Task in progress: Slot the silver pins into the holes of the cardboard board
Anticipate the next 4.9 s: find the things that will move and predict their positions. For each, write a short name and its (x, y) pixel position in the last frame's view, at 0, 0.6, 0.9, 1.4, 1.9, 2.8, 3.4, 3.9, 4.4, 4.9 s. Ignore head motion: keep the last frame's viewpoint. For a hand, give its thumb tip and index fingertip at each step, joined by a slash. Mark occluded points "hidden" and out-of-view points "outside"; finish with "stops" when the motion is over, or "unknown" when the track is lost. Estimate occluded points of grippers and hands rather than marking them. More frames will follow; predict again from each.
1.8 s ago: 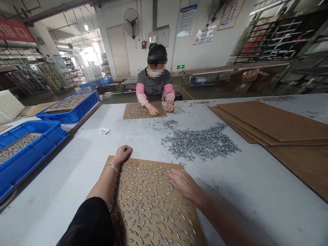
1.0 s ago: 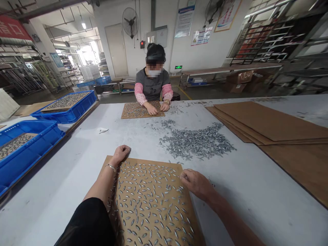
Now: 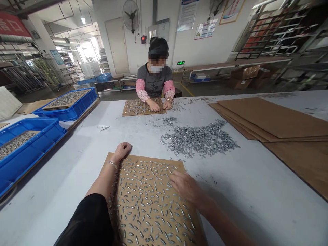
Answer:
right hand: (172, 179)/(174, 187) (172, 176)/(174, 182) (170, 176)/(170, 183) (173, 172)/(174, 179) (172, 183)/(173, 189) (172, 189)/(174, 197) (176, 182)/(175, 189) (178, 184)/(175, 190) (189, 177)/(187, 181) (187, 181)/(186, 186)

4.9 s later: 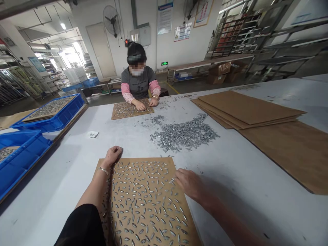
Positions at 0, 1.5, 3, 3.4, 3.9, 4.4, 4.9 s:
right hand: (177, 177)/(178, 182) (174, 168)/(175, 173) (179, 181)/(181, 189) (174, 182)/(175, 188) (176, 181)/(174, 187) (179, 168)/(178, 172) (172, 167)/(171, 172)

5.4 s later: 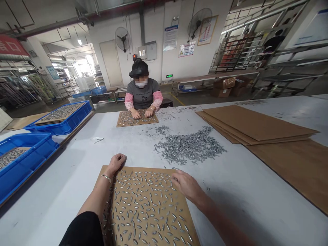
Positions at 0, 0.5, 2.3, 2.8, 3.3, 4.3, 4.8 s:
left hand: (127, 157)/(125, 159) (126, 158)/(125, 160) (197, 229)/(197, 235) outside outside (160, 245)/outside outside
right hand: (174, 178)/(173, 183) (170, 179)/(172, 185) (202, 181)/(205, 187) outside outside (165, 200)/(164, 205) (161, 197)/(161, 203)

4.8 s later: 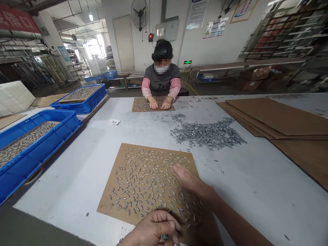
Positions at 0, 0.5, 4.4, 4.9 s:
handful of silver pins: (165, 238) (161, 231) (166, 211) (163, 211)
left hand: (176, 222)/(177, 228) (172, 222)/(173, 220) (166, 188)/(172, 196) unknown

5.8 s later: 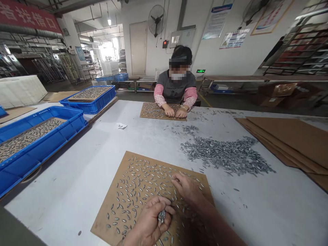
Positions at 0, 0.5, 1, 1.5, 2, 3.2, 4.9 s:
handful of silver pins: (162, 216) (160, 220) (161, 222) (160, 218) (161, 230) (157, 219) (163, 229)
left hand: (167, 201)/(167, 203) (165, 203)/(166, 209) (163, 200)/(170, 211) (161, 198)/(168, 208) (160, 199)/(168, 217) (161, 200)/(162, 209) (170, 210)/(167, 221)
right hand: (174, 179)/(173, 183) (171, 177)/(170, 178) (172, 180)/(172, 186) (169, 183)/(167, 188) (166, 222)/(163, 229) (166, 180)/(161, 179) (176, 187)/(174, 191)

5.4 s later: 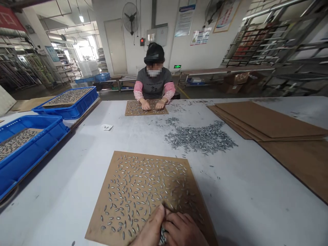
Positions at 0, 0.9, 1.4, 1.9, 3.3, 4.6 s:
handful of silver pins: (163, 236) outside (164, 242) (163, 229) (162, 242) (163, 219)
left hand: (162, 206)/(169, 217) (168, 234)/(165, 238) (168, 228)/(170, 234) (175, 227)/(169, 230) (173, 227)/(166, 231) (175, 217)/(168, 220)
right hand: (167, 230)/(161, 227) (179, 182)/(178, 189) (179, 184)/(180, 189) (180, 227)/(179, 236) (185, 190)/(186, 196) (182, 218)/(182, 226)

